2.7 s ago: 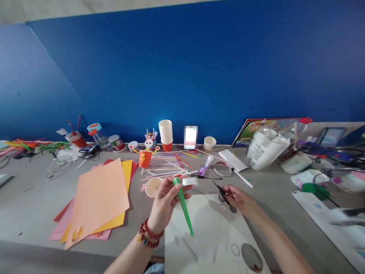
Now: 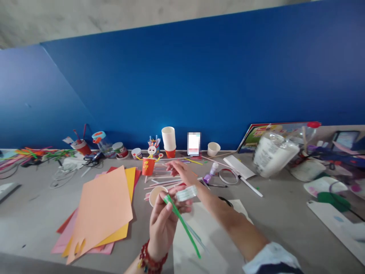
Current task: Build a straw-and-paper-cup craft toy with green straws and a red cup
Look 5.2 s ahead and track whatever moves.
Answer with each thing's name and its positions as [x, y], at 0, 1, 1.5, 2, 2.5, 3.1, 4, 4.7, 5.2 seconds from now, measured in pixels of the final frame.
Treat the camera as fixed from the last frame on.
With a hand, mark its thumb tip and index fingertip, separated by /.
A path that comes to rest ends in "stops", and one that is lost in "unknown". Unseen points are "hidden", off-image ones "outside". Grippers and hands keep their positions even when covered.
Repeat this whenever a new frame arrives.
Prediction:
bundle of green straws: [182, 223] [191, 228] [194, 224] [191, 227] [190, 229] [194, 233] [159, 224] [164, 227] [167, 228]
roll of clear tape: [186, 193] [229, 191] [222, 203] [209, 204] [207, 202] [208, 205] [243, 196] stops
red paper cup: [158, 196] [158, 196] [158, 196] [158, 196] [158, 196] [158, 196] [158, 196] [209, 208] [213, 211]
left hand: [172, 203]/[170, 201] [188, 202]/[184, 204] [203, 204]/[199, 200] [199, 200]/[197, 205] [197, 201]/[194, 203] [202, 204]/[194, 207] [153, 211]/[160, 214] [159, 215]/[165, 221] [163, 212]/[169, 218]
right hand: [174, 162]/[165, 164] [235, 193]/[228, 189] [229, 207]/[221, 199] [220, 208]/[208, 200] [219, 205]/[206, 197] [217, 210]/[207, 202] [184, 208]/[175, 195] [214, 214]/[215, 219] [225, 231]/[211, 217]

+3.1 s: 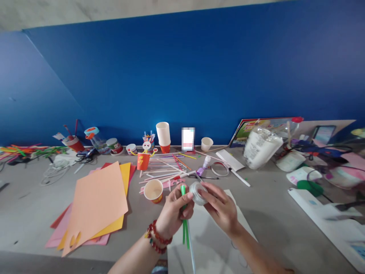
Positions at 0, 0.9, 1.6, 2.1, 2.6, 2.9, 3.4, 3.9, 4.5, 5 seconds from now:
bundle of green straws: [185, 218] [152, 210] [157, 213] [160, 214] [164, 216] [176, 222] [181, 226] [188, 226] [191, 216] [193, 218]
roll of clear tape: [198, 193] [230, 184] stops
red paper cup: [153, 192] [153, 192] [199, 195] [201, 195] [201, 195] [201, 195] [201, 195] [201, 195] [201, 195] hidden
left hand: [193, 193]/[186, 196] [146, 199]/[153, 202] [152, 203]/[157, 208] [156, 200]/[161, 205] [161, 197]/[166, 202] [181, 200]/[184, 193] [194, 212]/[197, 211] [200, 214]/[201, 218] [198, 209]/[199, 219] [199, 206]/[199, 211]
right hand: [207, 198]/[198, 191] [177, 198]/[168, 187] [205, 203]/[206, 207] [214, 217]/[202, 205] [221, 216]/[211, 213] [207, 221]/[199, 218] [191, 197]/[196, 207] [192, 201]/[198, 207] [196, 189]/[192, 193] [193, 192]/[194, 199]

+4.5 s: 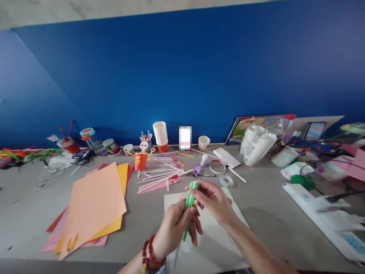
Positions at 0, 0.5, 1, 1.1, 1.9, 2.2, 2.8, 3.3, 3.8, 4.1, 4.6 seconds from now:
bundle of green straws: [188, 212] [191, 215] [191, 213] [189, 212] [181, 209] [176, 208] [223, 201] [185, 198] [180, 207] stops
red paper cup: [196, 199] hidden hidden hidden hidden hidden [187, 185] [164, 179] [170, 183] [176, 184] [180, 185]
left hand: [195, 206]/[197, 216] [196, 203]/[197, 208] [197, 202]/[197, 208] [195, 200]/[196, 206] [188, 198]/[192, 197] [191, 197]/[192, 195] [192, 195]/[186, 174] [165, 178]/[162, 169] [168, 179]/[167, 175] [175, 181]/[175, 174] [179, 182]/[179, 176]
right hand: [193, 187]/[189, 191] [190, 189]/[191, 196] [188, 188]/[190, 196] [187, 188]/[189, 196] [189, 183]/[189, 186] [189, 183]/[187, 183] [223, 168]/[223, 172] [182, 176]/[184, 174] [193, 182]/[194, 184] [199, 188]/[198, 188] [186, 194]/[186, 181]

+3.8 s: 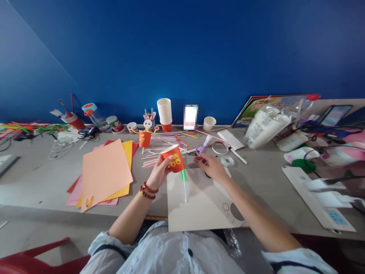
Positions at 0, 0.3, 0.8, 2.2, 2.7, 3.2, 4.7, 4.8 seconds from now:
red paper cup: [174, 159] [180, 160] [183, 161] [187, 164] [186, 165] [178, 159] [186, 185] [186, 185]
left hand: [172, 156]/[171, 152] [179, 158]/[179, 152] [182, 159]/[183, 153] [189, 172]/[186, 152] [189, 171]/[185, 151] [177, 158]/[178, 149] [178, 183]/[195, 175] [176, 185]/[194, 173]
right hand: [196, 159]/[196, 161] [201, 165]/[200, 165] [189, 169]/[190, 159] unknown

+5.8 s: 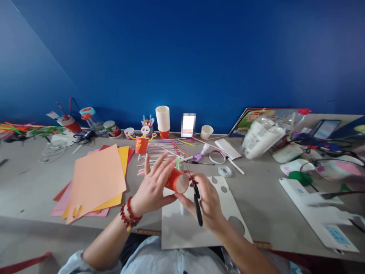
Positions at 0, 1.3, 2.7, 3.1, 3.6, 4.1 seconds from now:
black-handled scissors: [196, 198] [211, 212] [208, 212] [208, 189] [203, 181] [197, 179]
red paper cup: [176, 180] [175, 192] [167, 200] [172, 186] [172, 180] [168, 178]
left hand: [180, 196]/[179, 165] [182, 201]/[186, 181] [175, 220]/[179, 201] [178, 192]/[180, 178] stops
right hand: [180, 193]/[186, 177] [193, 203]/[186, 200] [193, 208]/[182, 207] [193, 187]/[186, 186] [189, 181]/[182, 182] [184, 179]/[177, 180]

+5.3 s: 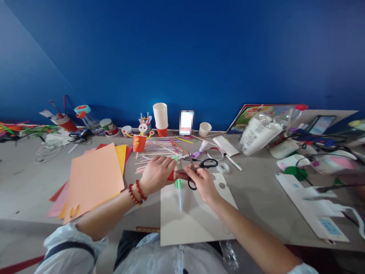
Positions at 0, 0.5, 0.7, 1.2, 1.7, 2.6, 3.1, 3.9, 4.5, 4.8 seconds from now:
black-handled scissors: [197, 167] [196, 172] [196, 168] [202, 183] [197, 170] [199, 178] [200, 184] [200, 181] stops
red paper cup: [171, 173] [168, 179] [171, 175] [167, 184] [172, 175] [173, 178] [172, 181] [173, 178] stops
left hand: [176, 177]/[176, 167] [178, 189]/[178, 176] [178, 178]/[176, 168] [177, 196]/[178, 184] [181, 178]/[180, 165] [177, 188]/[182, 170] [178, 191]/[182, 168] [178, 184]/[181, 166] stops
right hand: [186, 167]/[181, 172] [185, 176]/[178, 178] [184, 168]/[181, 174] [188, 184]/[180, 186] [186, 169]/[184, 173] [187, 178]/[181, 177] [186, 182]/[179, 180] [187, 179]/[180, 179] stops

